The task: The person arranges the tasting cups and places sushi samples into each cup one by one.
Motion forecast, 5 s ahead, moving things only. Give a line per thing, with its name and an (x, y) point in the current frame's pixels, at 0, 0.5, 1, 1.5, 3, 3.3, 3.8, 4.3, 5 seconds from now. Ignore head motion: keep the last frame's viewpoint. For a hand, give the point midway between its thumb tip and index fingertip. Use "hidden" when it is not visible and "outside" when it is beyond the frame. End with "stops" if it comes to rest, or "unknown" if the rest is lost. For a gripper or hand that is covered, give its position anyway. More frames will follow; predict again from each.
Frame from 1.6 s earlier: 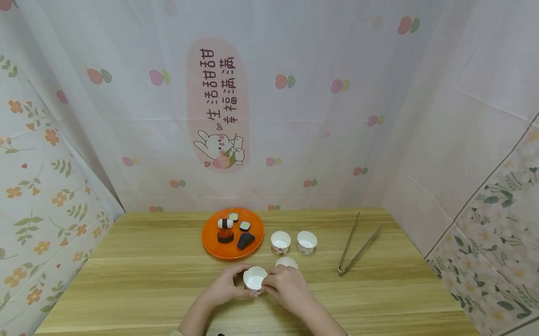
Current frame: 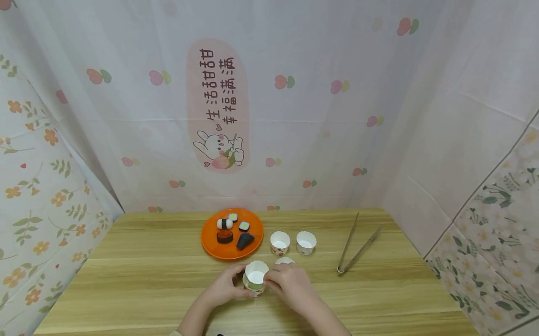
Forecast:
green paper cup: (257, 274) (261, 270) (276, 261) (291, 254) (313, 262) stops
right hand: (266, 285) (271, 279) (285, 270) (301, 266) (322, 272) (322, 274) (322, 276) (322, 276) (316, 268)

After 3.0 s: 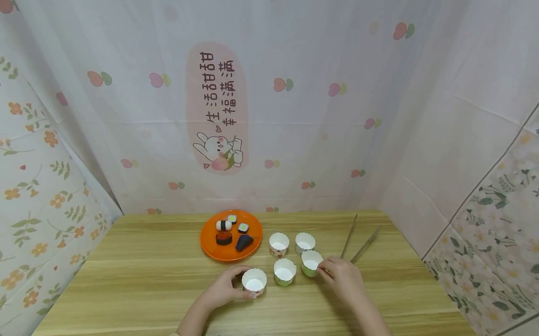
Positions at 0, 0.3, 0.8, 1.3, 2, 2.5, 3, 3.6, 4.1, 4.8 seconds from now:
right hand: (321, 273) (321, 275) (321, 277) (321, 277) (315, 269) (300, 271) (283, 277) (269, 290) (266, 296) (264, 297)

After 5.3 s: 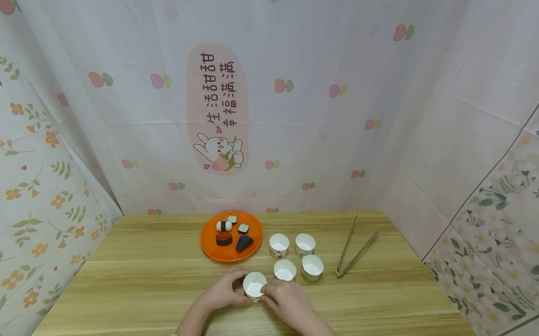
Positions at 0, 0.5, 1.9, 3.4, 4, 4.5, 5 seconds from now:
white paper cup with red pattern: (255, 287) (257, 284) (272, 290) (289, 304) stops
left hand: (257, 290) (256, 290) (221, 265) (212, 251) stops
right hand: (263, 299) (265, 296) (282, 304) (300, 316) (303, 310) (324, 274) (344, 253)

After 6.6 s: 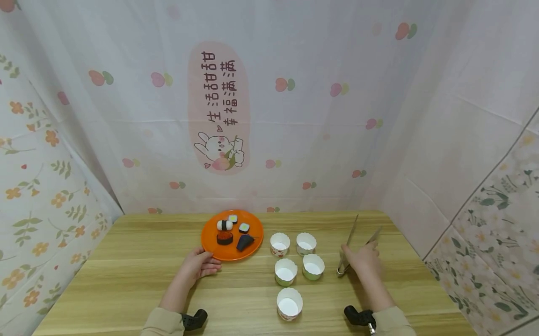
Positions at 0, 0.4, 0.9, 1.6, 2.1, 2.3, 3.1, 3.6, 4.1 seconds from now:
metal tongs: (356, 245) (356, 245) (358, 245) (360, 245) (363, 244) (361, 243) (345, 234) (331, 229) (315, 228)
right hand: (364, 245) (362, 245) (364, 247) (367, 248) (368, 249) (367, 249) (349, 238) (335, 235) (323, 236)

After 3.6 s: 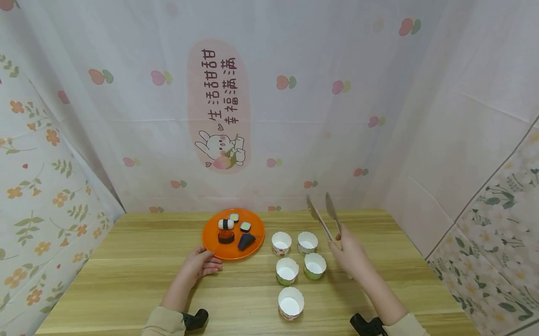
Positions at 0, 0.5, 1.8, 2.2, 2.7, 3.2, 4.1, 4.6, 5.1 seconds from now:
metal tongs: (333, 229) (317, 228) (281, 243) (276, 245) (272, 244) (270, 241) (267, 243) (268, 243) (272, 239)
right hand: (337, 234) (325, 236) (294, 250) (288, 250) (282, 249) (279, 246) (274, 248) (277, 249) (283, 246)

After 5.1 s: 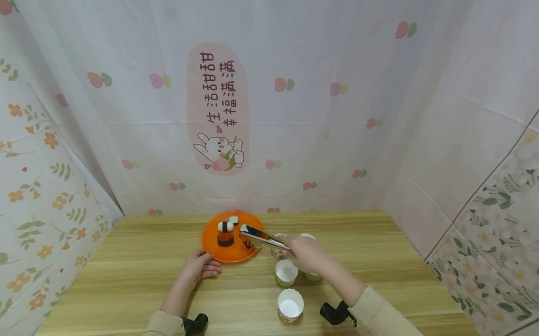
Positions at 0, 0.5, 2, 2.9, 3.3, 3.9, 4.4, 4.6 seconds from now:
metal tongs: (271, 241) (271, 240) (301, 240) (301, 246) (301, 246) (299, 244) (293, 241) (290, 240)
black cone sushi hand roll: (250, 235) (250, 234) (279, 231) (280, 239) (278, 243) stops
right hand: (282, 247) (285, 246) (319, 249) (317, 253) (316, 254) (313, 251) (308, 247) (305, 246)

